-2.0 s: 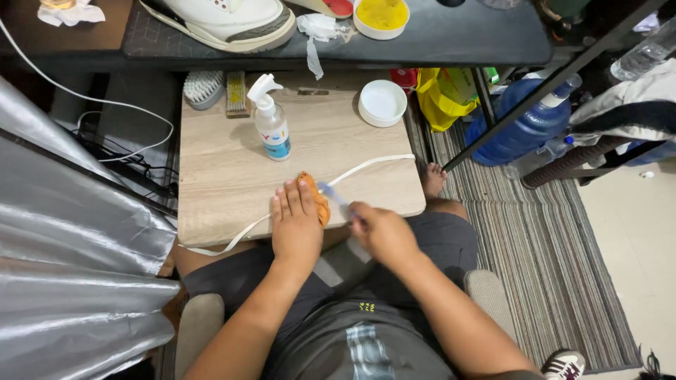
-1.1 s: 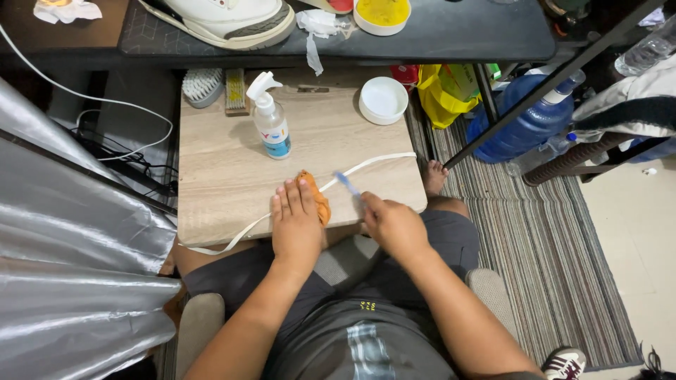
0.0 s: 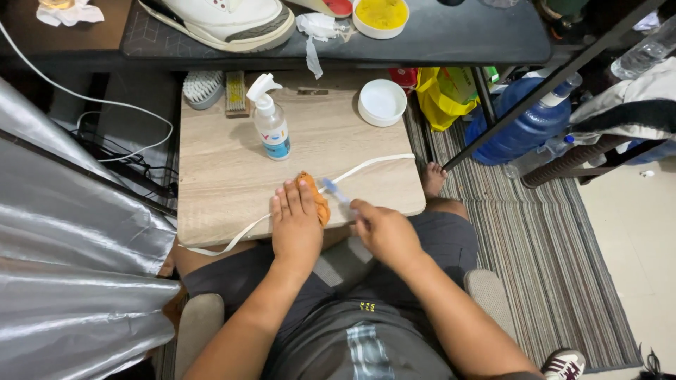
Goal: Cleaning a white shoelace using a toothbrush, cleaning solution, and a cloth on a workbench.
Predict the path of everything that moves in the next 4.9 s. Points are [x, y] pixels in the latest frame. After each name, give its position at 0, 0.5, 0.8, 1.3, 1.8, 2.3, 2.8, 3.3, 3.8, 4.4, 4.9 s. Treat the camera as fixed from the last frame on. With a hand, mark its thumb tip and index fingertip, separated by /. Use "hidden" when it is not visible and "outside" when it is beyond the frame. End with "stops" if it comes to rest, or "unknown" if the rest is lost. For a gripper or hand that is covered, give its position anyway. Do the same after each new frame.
blue toothbrush: [344, 201] [380, 179] [339, 207] [361, 191] [377, 181] [345, 200] [339, 208] [378, 180] [355, 194] [344, 207] [338, 210]
right hand: [359, 223]/[352, 205] [392, 200]/[387, 185] [352, 226]/[343, 210] [372, 214]/[367, 198] [387, 202]/[383, 185] [357, 222]/[352, 205] [351, 226]/[343, 210] [388, 200]/[385, 184] [365, 221]/[362, 200] [354, 224]/[350, 212] [348, 226]/[343, 214]

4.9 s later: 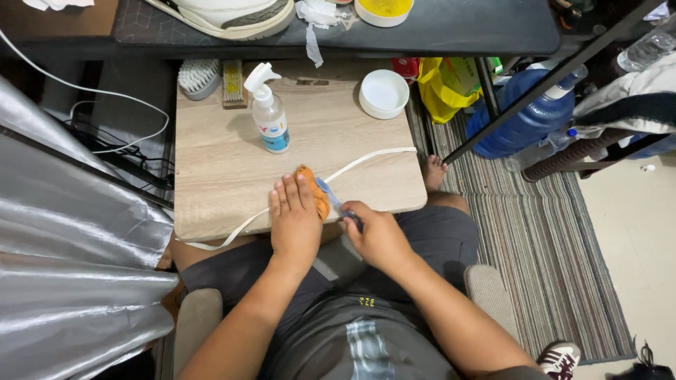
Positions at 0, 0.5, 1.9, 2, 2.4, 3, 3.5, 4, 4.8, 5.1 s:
blue toothbrush: [338, 204] [343, 201] [344, 200] [350, 196] [368, 186] [370, 185] [363, 188] [344, 201] [352, 192] [360, 187]
right hand: [348, 221]/[343, 208] [353, 220]/[348, 209] [354, 220]/[350, 207] [361, 215]/[357, 202] [378, 205]/[375, 190] [379, 207]/[377, 190] [374, 210]/[369, 194] [356, 222]/[352, 208] [363, 214]/[360, 200] [371, 209]/[368, 197]

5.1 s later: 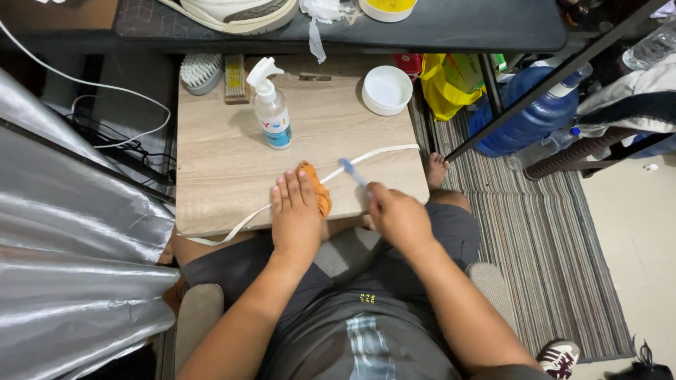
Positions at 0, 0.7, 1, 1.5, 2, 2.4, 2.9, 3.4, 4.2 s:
blue toothbrush: [362, 183] [377, 174] [345, 196] [383, 171] [374, 177] [343, 198] [351, 194] [377, 177] [341, 199]
right hand: [373, 205]/[370, 193] [386, 195]/[383, 179] [357, 214]/[352, 200] [394, 192]/[390, 178] [383, 195]/[380, 184] [353, 219]/[351, 208] [361, 215]/[357, 202] [386, 198]/[385, 184] [354, 220]/[350, 206]

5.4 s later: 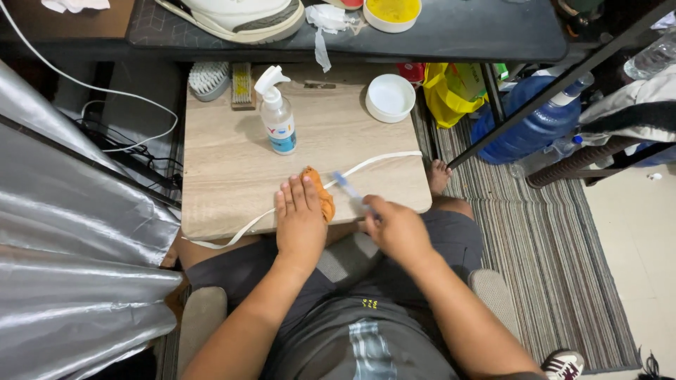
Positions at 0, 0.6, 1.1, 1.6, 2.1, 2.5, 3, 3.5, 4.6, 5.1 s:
blue toothbrush: [357, 197] [364, 192] [370, 188] [373, 186] [366, 187] [347, 203] [346, 205] [382, 180] [367, 148] [338, 113]
right hand: [369, 216]/[365, 203] [375, 210]/[372, 197] [383, 208]/[378, 196] [383, 206]/[379, 194] [377, 210]/[375, 198] [361, 222]/[356, 210] [358, 224]/[354, 213] [394, 202]/[390, 190] [380, 169]/[373, 148] [355, 127]/[345, 120]

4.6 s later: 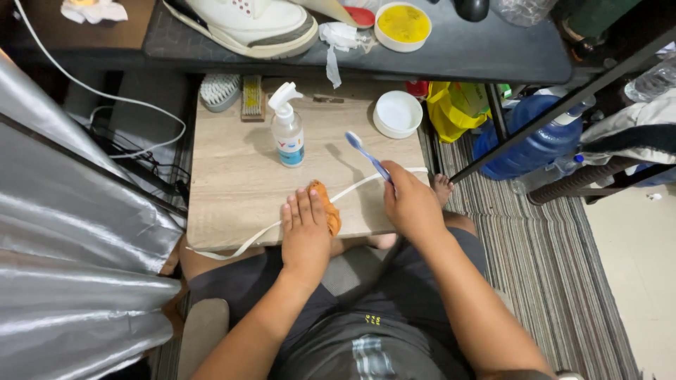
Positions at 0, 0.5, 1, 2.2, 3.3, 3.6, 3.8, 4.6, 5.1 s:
blue toothbrush: [376, 164] [346, 128] [343, 128] [353, 137] stops
orange cloth: [327, 209] [327, 209] [327, 210] [308, 207] [376, 189] [324, 205] [325, 205] [376, 183] [327, 199]
white shoelace: [334, 198] [334, 198] [334, 198] [352, 189] [308, 212] [306, 213] [311, 211] stops
left hand: [317, 224]/[313, 193] [317, 226]/[312, 193] [315, 224]/[312, 193] [312, 257]/[290, 201] [306, 251]/[291, 211] [309, 249]/[292, 212] [313, 248]/[304, 211] [306, 242]/[304, 212] [306, 248]/[304, 213]
right hand: [388, 184]/[382, 163] [363, 142]/[353, 134] [359, 141]/[352, 136] [310, 216]/[306, 198] [378, 185]/[379, 173] [322, 218]/[319, 208] [317, 223]/[319, 209] [375, 182]/[377, 181] [322, 206]/[325, 201]

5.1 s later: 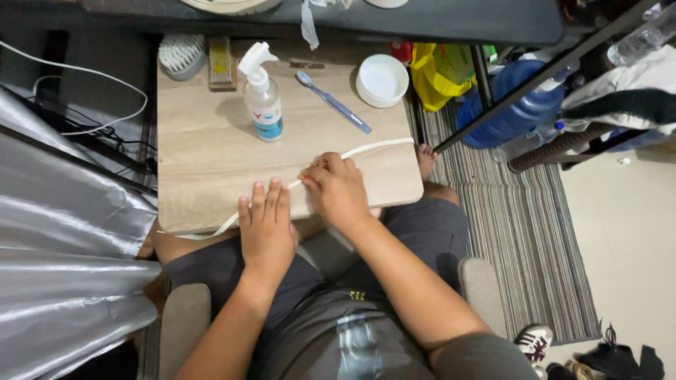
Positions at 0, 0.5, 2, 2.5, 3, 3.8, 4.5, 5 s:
orange cloth: [309, 174] [374, 147] [365, 154] [360, 156] hidden hidden [306, 186] [299, 193]
white shoelace: [295, 184] [297, 183] [312, 173] [311, 154] [329, 164] [290, 202] stops
left hand: [289, 225]/[285, 189] [288, 221]/[284, 188] [308, 180]/[306, 175] [301, 158]/[306, 144] [323, 166]/[331, 151] [281, 206]/[278, 194] [284, 206]/[275, 211] [280, 203]/[274, 212]
right hand: [304, 181]/[307, 176] [374, 148]/[374, 144] [372, 158]/[366, 146] [366, 169]/[359, 158] [368, 146]/[371, 137] [376, 193]/[371, 171] [310, 194]/[311, 182] [304, 205]/[305, 189]

